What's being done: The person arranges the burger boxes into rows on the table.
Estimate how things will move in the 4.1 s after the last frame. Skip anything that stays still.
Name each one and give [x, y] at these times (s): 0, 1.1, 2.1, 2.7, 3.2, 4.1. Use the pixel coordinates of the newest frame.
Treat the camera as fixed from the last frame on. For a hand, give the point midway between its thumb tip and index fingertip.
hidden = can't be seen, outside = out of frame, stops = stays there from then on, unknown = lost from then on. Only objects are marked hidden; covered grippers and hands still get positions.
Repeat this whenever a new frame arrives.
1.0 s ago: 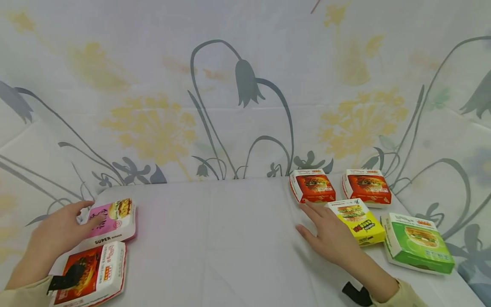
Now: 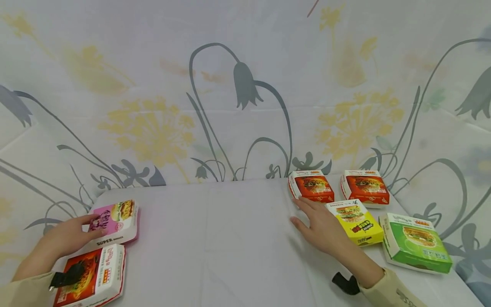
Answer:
pink burger box: hidden [161, 216] [183, 208] [193, 204] [198, 203] [199, 202]
right hand: [293, 210] [286, 206] [263, 198] [246, 193] [233, 191] [219, 188]

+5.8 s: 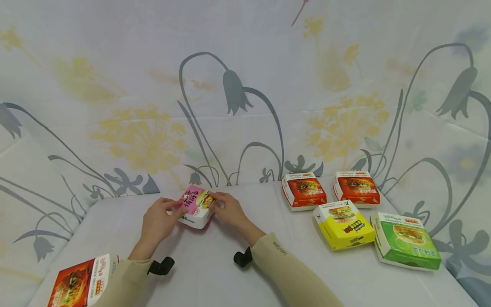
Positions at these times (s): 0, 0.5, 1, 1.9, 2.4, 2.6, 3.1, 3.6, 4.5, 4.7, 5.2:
left hand: [185, 206] [191, 206] [192, 206] [191, 204] [189, 204] [189, 204] [191, 204] [191, 204] [180, 205] [172, 207] [139, 231]

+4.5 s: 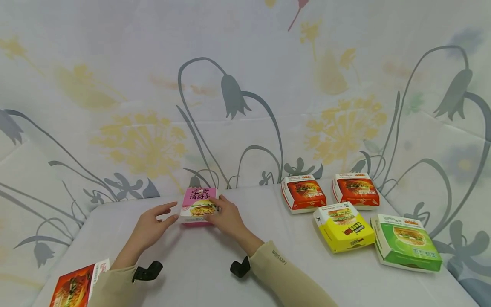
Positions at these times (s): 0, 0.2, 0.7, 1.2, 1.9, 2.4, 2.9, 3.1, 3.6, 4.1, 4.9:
red burger box: [80, 285] [80, 285] [80, 285] [88, 284] [96, 285] [130, 279] [161, 270] [172, 266] [190, 257] stops
left hand: [180, 209] [172, 211] [138, 235] [104, 267] [110, 270] [146, 264] [178, 253] [188, 250] [206, 244] [209, 242] [187, 258]
right hand: [210, 206] [210, 206] [210, 206] [211, 206] [210, 206] [213, 203] [212, 208] [211, 214] [210, 230] [209, 233] [209, 234]

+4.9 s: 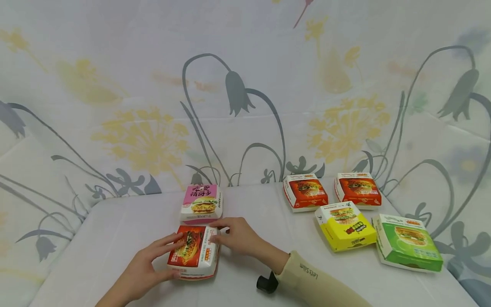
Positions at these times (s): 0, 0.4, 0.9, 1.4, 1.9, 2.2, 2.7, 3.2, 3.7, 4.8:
left hand: [189, 255] [188, 251] [182, 248] [186, 245] [188, 243] [189, 242] [192, 239] stops

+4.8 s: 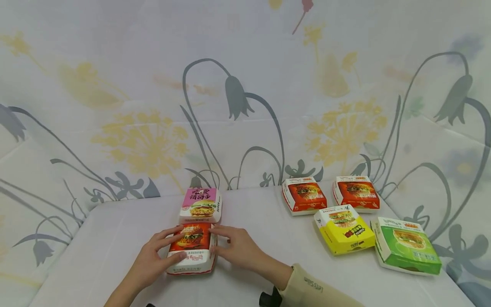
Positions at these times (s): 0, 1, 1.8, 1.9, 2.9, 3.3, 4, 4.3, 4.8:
red burger box: [305, 195] [305, 195] [305, 195] [305, 195] [301, 196] [296, 196] [281, 199] [274, 201] [262, 203]
right hand: [211, 237] [259, 198] [304, 177] [306, 178] [305, 188] [300, 190] [287, 192] [279, 193] [268, 195]

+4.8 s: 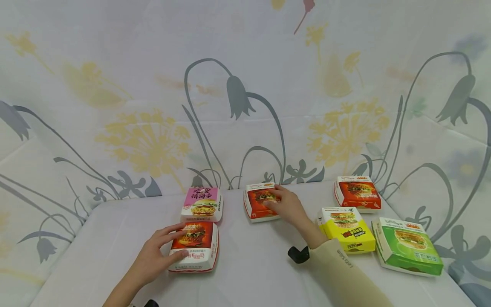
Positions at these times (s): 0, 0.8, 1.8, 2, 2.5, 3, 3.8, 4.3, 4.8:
left hand: [193, 238] [203, 209] [248, 203] stops

